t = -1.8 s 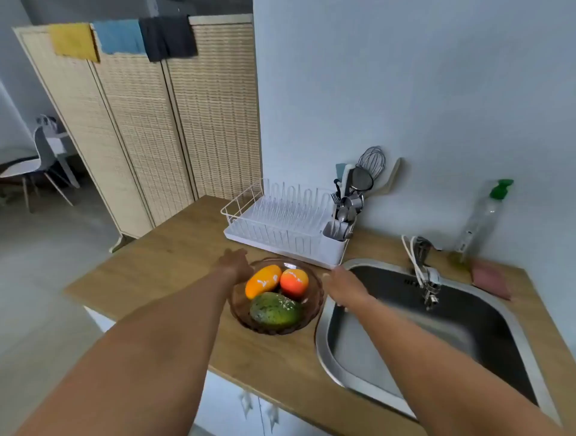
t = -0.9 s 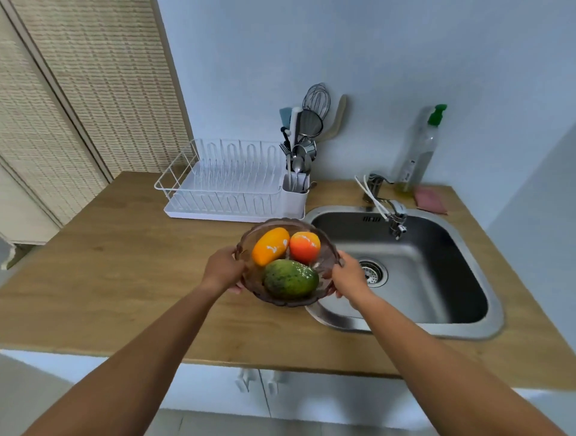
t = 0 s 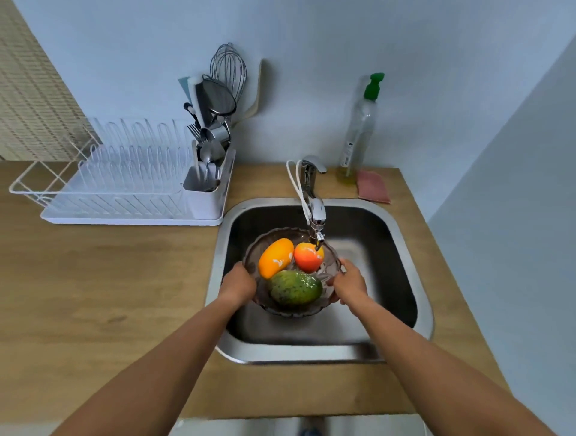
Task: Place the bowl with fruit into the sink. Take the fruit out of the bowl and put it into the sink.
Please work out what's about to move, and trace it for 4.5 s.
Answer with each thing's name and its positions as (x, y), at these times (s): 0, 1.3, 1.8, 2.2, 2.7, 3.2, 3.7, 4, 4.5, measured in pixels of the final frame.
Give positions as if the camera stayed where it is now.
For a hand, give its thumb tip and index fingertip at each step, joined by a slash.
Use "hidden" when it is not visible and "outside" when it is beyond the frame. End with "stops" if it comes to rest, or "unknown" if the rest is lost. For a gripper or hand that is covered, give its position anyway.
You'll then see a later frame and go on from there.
tinted glass bowl: (292, 272) (284, 278) stops
round red-orange fruit: (309, 256) (307, 259) (307, 259) (307, 259) (307, 259) (304, 260) (323, 245) (356, 261) hidden
large green mango: (296, 288) (290, 287) (295, 288) (353, 280) (354, 289) stops
left hand: (254, 277)/(249, 271) (246, 291)/(237, 270) (251, 284)/(244, 268) (251, 286)/(240, 265) (251, 288)/(238, 262) stops
right hand: (337, 275)/(335, 260) (291, 312)/(288, 272) (290, 315)/(297, 281) (343, 304)/(358, 278) (348, 317)/(362, 287) (300, 278)/(310, 250) (313, 260)/(330, 239) (348, 276)/(366, 259) (328, 261)/(339, 238)

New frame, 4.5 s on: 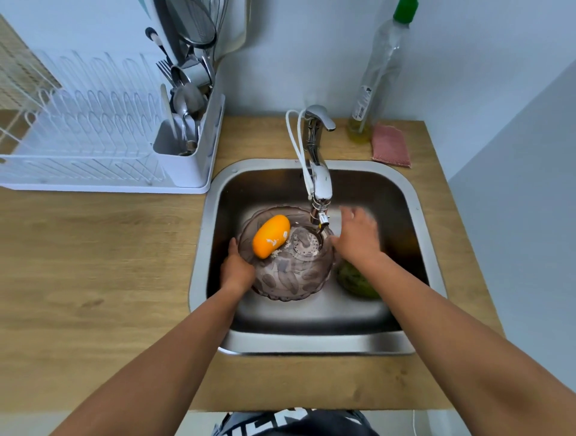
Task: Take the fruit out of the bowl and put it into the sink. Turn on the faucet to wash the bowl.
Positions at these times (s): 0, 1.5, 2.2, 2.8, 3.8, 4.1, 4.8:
tinted glass bowl: (286, 253) (286, 253) (288, 252) (297, 240) (299, 241) (294, 238) (298, 241)
yellow-orange oblong mango: (271, 236) (350, 211) (352, 215) (356, 217) stops
left hand: (243, 267)/(230, 237) (244, 268)/(233, 242) (249, 263)/(245, 243) (259, 249)/(254, 229) (263, 249)/(254, 231) (262, 245)/(254, 226) (262, 246)/(264, 225)
right hand: (332, 235)/(346, 208) (352, 227)/(361, 202) (351, 210)/(360, 192) (328, 129)/(325, 105) (333, 106)/(333, 104) (298, 250)/(302, 231) (292, 251)/(295, 229)

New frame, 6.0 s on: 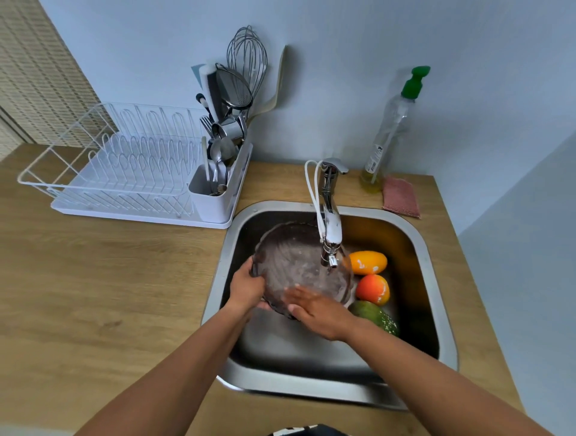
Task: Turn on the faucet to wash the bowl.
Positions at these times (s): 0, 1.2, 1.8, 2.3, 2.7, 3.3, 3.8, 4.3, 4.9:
tinted glass bowl: (302, 271) (305, 270) (312, 270) (322, 282) (312, 291) (331, 280) (310, 278) (314, 275) (309, 276)
left hand: (265, 281)/(271, 256) (267, 279)/(269, 255) (269, 274)/(270, 246) (281, 287)/(289, 272) (259, 282)/(270, 294) (285, 286)/(291, 279) (259, 272)/(270, 273) (266, 265)/(273, 258) (262, 268)/(268, 255)
right hand: (291, 303)/(284, 291) (322, 287)/(328, 295) (360, 261)/(361, 249) (372, 266)/(369, 254) (362, 275)/(359, 292) (383, 253)/(375, 239) (364, 267)/(355, 257) (367, 272)/(358, 259) (364, 272)/(360, 255)

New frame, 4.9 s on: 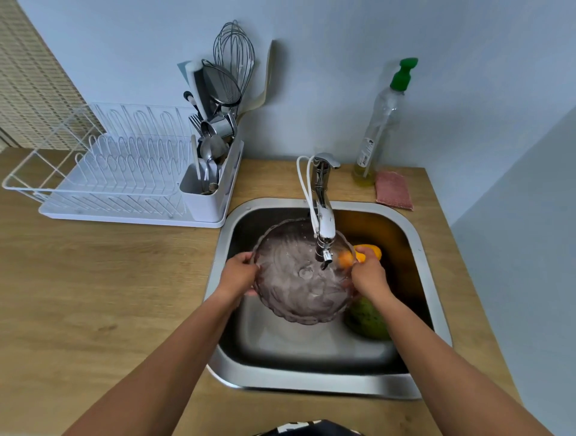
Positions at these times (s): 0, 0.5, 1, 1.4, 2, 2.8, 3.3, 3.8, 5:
tinted glass bowl: (304, 271) (299, 282) (327, 275) (307, 280) (305, 282) (298, 280) (289, 278) (268, 279) (246, 275)
left hand: (257, 266)/(263, 253) (247, 262)/(252, 271) (280, 285)/(279, 274) (254, 273)/(264, 275) (253, 272)/(261, 267) (251, 260)/(259, 260) (261, 237)/(264, 259) (257, 221)/(249, 233) (244, 218)/(241, 224)
right hand: (358, 265)/(354, 249) (349, 285)/(341, 293) (378, 252)/(370, 236) (361, 266)/(353, 252) (359, 267)/(352, 257) (347, 286)/(334, 282) (331, 294)/(322, 310) (301, 317)/(294, 322) (271, 320)/(265, 324)

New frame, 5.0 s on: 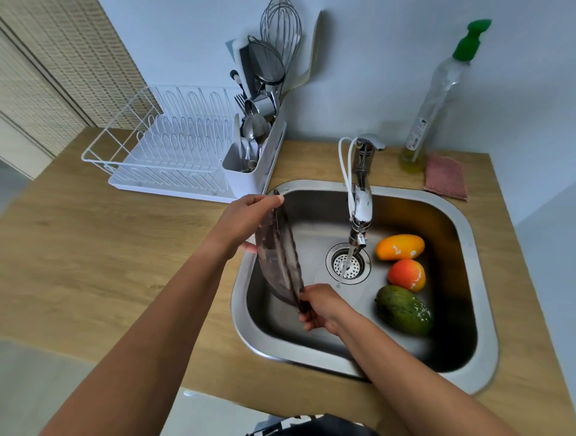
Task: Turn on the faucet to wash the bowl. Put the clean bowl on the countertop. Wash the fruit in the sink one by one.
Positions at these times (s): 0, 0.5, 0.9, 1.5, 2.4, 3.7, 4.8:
tinted glass bowl: (280, 253) (212, 248) (201, 247) (189, 250) stops
yellow-orange oblong mango: (400, 247) (400, 247) (400, 247) (400, 247) (396, 248) (344, 272) (341, 271)
left hand: (280, 196)/(277, 202) (134, 249)/(153, 239) (136, 259)/(141, 257) (231, 231)/(240, 222) (380, 251)/(373, 247) (339, 265)/(330, 275) (336, 277)/(330, 261)
right hand: (301, 299)/(295, 303) (265, 240)/(265, 235) (243, 225)/(242, 217) (308, 259)/(298, 261) (414, 238)/(417, 232) (359, 256)/(363, 251) (343, 254)/(353, 248)

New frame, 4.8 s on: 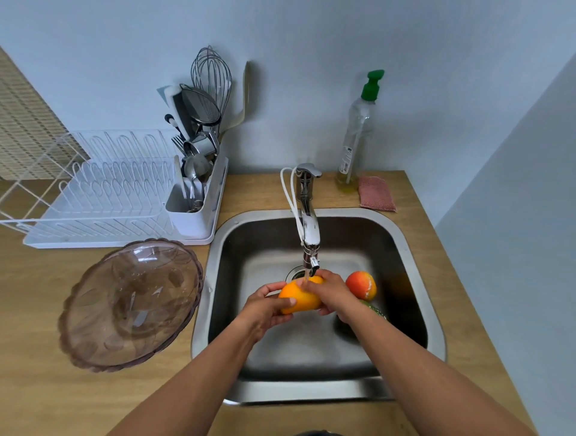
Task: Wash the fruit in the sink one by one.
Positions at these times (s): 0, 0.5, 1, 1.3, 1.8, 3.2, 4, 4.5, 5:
yellow-orange oblong mango: (301, 294) (303, 298) (293, 281) (296, 287) (301, 288) (301, 286) (296, 283) (311, 294) (307, 292)
left hand: (297, 301)/(289, 286) (303, 291)/(296, 294) (289, 274)/(283, 280) (295, 285)/(290, 276) (293, 272)/(289, 287) (293, 262)/(299, 280) (286, 280)/(293, 288) (312, 287)/(304, 284) (309, 290)/(299, 281)
right hand: (301, 277)/(308, 270) (304, 271)/(297, 268) (298, 284)/(302, 270) (311, 274)/(306, 272) (321, 270)/(313, 269) (310, 265)/(307, 260) (301, 268)/(304, 267) (351, 273)/(355, 263) (348, 289)/(367, 268)

